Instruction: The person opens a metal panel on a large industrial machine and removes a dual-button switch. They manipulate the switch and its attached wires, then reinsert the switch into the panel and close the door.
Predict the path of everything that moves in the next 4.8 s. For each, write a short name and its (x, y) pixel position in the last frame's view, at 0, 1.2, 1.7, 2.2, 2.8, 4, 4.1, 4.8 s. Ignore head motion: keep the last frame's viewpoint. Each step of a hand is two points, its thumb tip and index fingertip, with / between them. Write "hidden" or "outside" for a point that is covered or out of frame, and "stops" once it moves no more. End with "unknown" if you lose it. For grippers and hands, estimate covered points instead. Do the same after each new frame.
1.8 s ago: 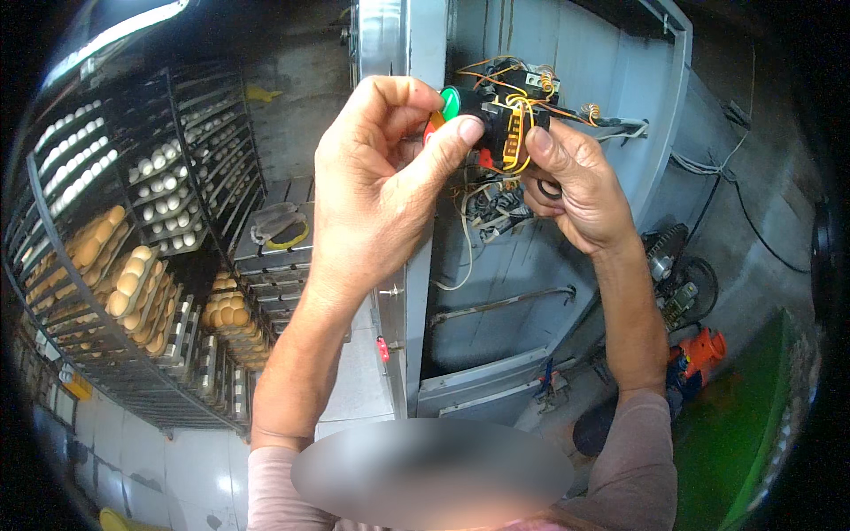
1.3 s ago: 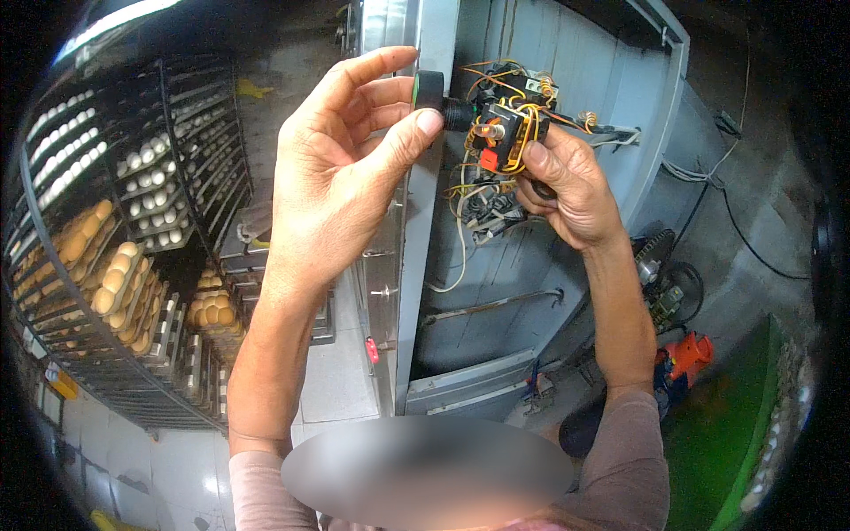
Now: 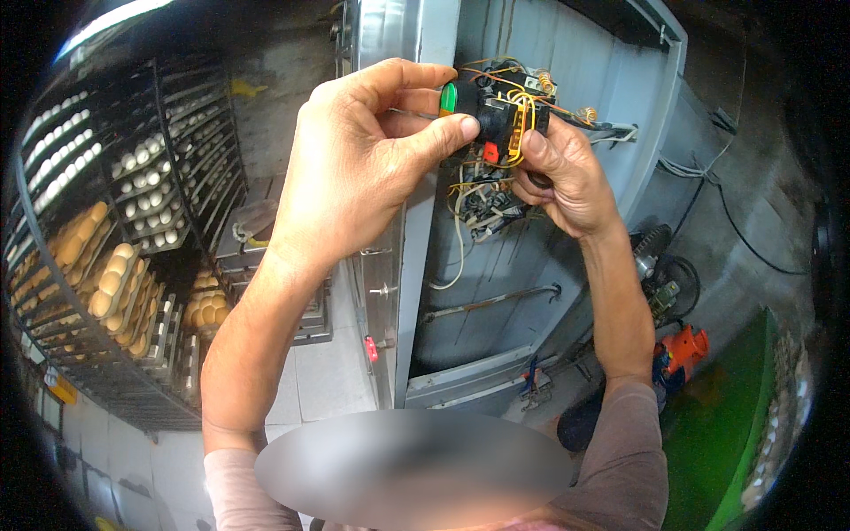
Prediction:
green and red dual-button switch head: (456, 105) (495, 90) (487, 87) (477, 86) (469, 92) (494, 101) (494, 102) (480, 108)
black contact block with yellow wires: (511, 127) (536, 102) (526, 105) (522, 109) (515, 116) (528, 113) (528, 114) (521, 142)
black ring nut: (539, 178) (553, 164) (542, 169) (541, 172) (537, 170) (549, 171) (549, 171) (542, 169)
left hand: (469, 129)/(447, 82) (502, 118)/(503, 43) (483, 126)/(496, 43) (482, 106)/(480, 57) (473, 120)/(457, 84) (476, 139)/(508, 58) (475, 143)/(506, 60) (479, 151)/(515, 125)
right hand: (531, 129)/(499, 124) (555, 105)/(536, 134) (552, 104)/(516, 132) (535, 116)/(505, 118) (521, 111)/(498, 120) (548, 95)/(509, 132) (549, 96)/(506, 132) (534, 89)/(514, 126)

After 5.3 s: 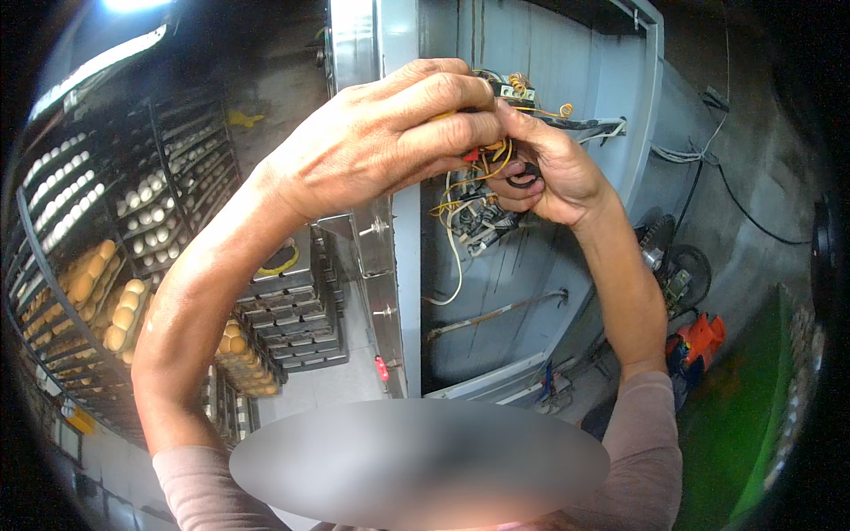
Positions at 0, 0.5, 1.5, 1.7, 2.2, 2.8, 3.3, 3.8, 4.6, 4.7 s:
green and red dual-button switch head: (446, 117) (438, 119) (429, 153) (429, 162) (411, 131) (415, 148) (413, 142) (418, 143) (383, 146) (389, 148)
black contact block with yellow wires: (491, 151) (485, 147) (479, 141) (477, 152) (472, 150) (465, 142) (465, 139) (468, 138) (484, 141) (466, 140)
black ring nut: (523, 177) (517, 181) (513, 188) (510, 192) (504, 190) (497, 192) (498, 189) (502, 187) (514, 185) (502, 185)
left hand: (451, 169)/(497, 126) (435, 167)/(476, 131) (427, 171)/(454, 135) (427, 175)/(460, 136) (426, 182)/(469, 132) (419, 177)/(438, 107) (417, 173)/(436, 94) (414, 170)/(443, 96) (395, 170)/(405, 90) (407, 182)/(406, 90)
right hand: (505, 101)/(493, 143) (496, 104)/(482, 146) (492, 112)/(486, 155) (487, 111)/(481, 152) (483, 115)/(471, 152) (485, 124)/(474, 153) (487, 126)/(463, 152) (476, 132)/(467, 154) (496, 126)/(469, 142) (482, 126)/(453, 145)

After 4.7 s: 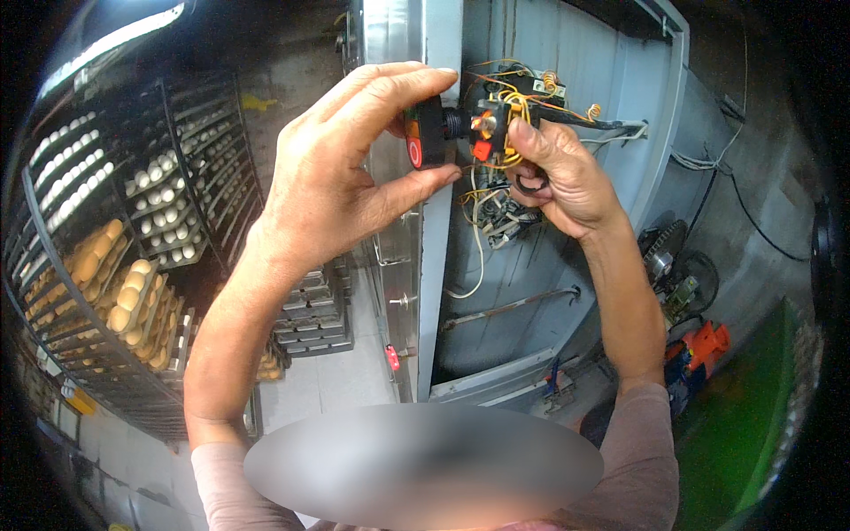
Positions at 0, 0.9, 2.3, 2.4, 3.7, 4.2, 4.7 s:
green and red dual-button switch head: (425, 133) (371, 173) (378, 156) (381, 152) hidden hidden hidden
left hand: (440, 169)/(447, 75) (327, 173)/(379, 159) (365, 171)/(368, 130) (370, 174)/(367, 125) unknown
right hand: (517, 118)/(485, 135) (533, 109)/(501, 129) (525, 102)/(496, 131) (529, 105)/(494, 128) unknown

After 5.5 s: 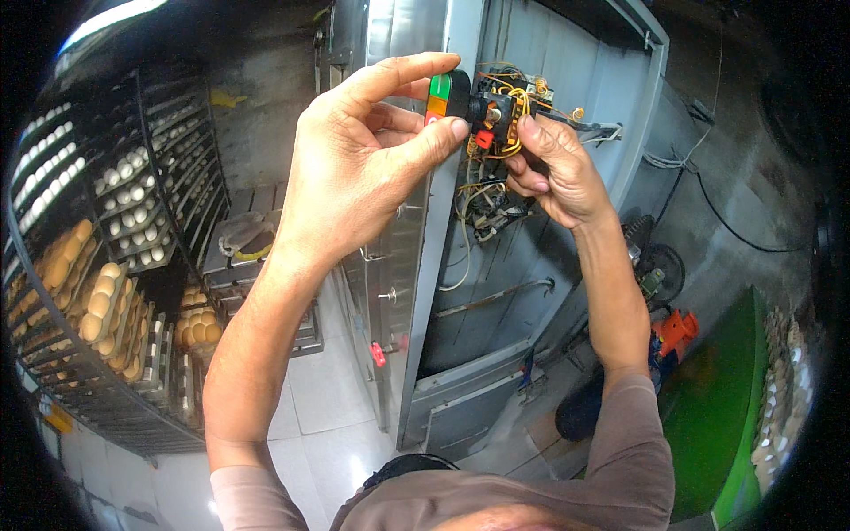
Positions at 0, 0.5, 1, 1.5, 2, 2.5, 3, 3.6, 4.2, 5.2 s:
green and red dual-button switch head: (448, 101) (453, 100) (459, 105) (458, 102) (464, 105) (467, 99) (470, 102) (485, 106) (488, 111) hidden
black contact block with yellow wires: (499, 119) (499, 119) (504, 122) (503, 123) (506, 126) (504, 120) (512, 116) (524, 118) (520, 121) (529, 114)
left hand: (463, 138)/(450, 68) (468, 134)/(456, 69) (472, 139)/(462, 77) (468, 135)/(458, 78) (467, 138)/(462, 79) (466, 132)/(464, 71) (472, 137)/(464, 73) (478, 149)/(499, 57) (469, 147)/(513, 61) (474, 146)/(519, 129)
right hand: (525, 117)/(489, 122) (526, 109)/(496, 123) (528, 117)/(494, 121) (526, 118)/(492, 114) (522, 120)/(494, 121) (516, 118)/(494, 133) (510, 117)/(489, 134) (520, 106)/(518, 142) (523, 111)/(517, 152) (526, 106)/(510, 134)

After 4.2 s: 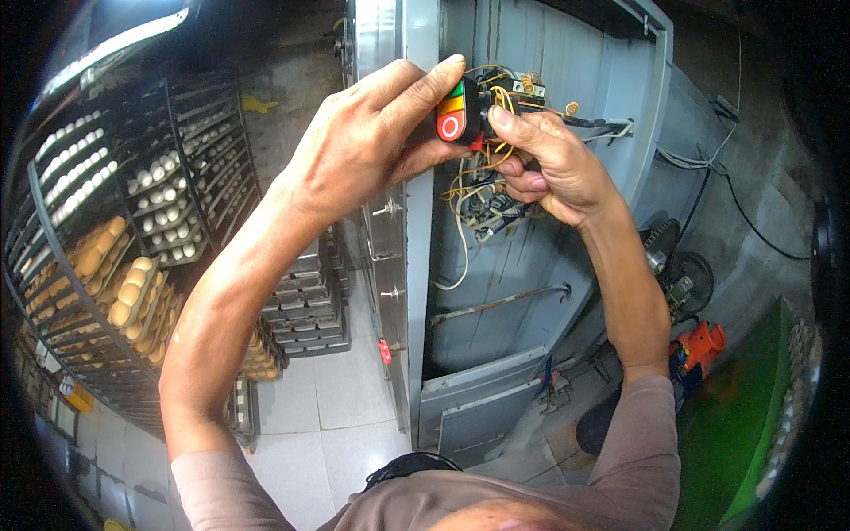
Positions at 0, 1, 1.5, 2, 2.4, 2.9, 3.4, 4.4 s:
green and red dual-button switch head: (457, 112) hidden hidden (446, 118) (425, 122) (427, 124) (421, 125) (446, 112)
black contact block with yellow wires: (497, 119) (510, 111) (493, 134) (486, 119) (472, 124) (478, 118) (476, 122) (498, 117)
left hand: (446, 149)/(473, 59) (454, 148)/(492, 127) (451, 148)/(490, 119) (434, 153)/(467, 80) (425, 153)/(438, 76) (427, 158)/(437, 80) (418, 162)/(425, 84) (435, 148)/(449, 81)
right hand: (496, 108)/(499, 151) (506, 103)/(493, 133) (501, 99)/(489, 129) (500, 104)/(484, 139) (489, 110)/(481, 148) (481, 111)/(473, 137) (469, 120)/(468, 139) (489, 126)/(472, 119)

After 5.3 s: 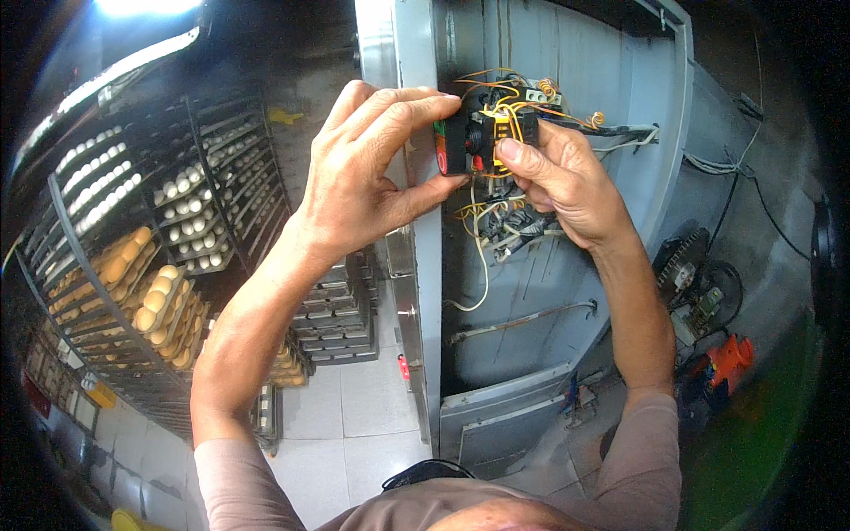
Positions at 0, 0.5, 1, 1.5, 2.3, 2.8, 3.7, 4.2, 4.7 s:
green and red dual-button switch head: (450, 143) (444, 152) (460, 152) (456, 152) (470, 161) (459, 104) (455, 139) (461, 145) (456, 125)
black contact block with yellow wires: (503, 141) (498, 145) (512, 145) (508, 143) (510, 152) (525, 152) (501, 130) (502, 132) (507, 122)
left hand: (445, 176)/(455, 100) (443, 183)/(447, 108) (457, 185)/(470, 111) (450, 182)/(467, 111) (470, 176)/(515, 121) (475, 162)/(512, 145) (441, 153)/(480, 125) (451, 155)/(480, 124) (461, 159)/(494, 133)
right hand: (502, 146)/(485, 145) (505, 145)/(491, 155) (508, 148)/(497, 152) (511, 140)/(503, 148) (526, 124)/(508, 140) (530, 110)/(517, 126) (519, 115)/(506, 136) stops

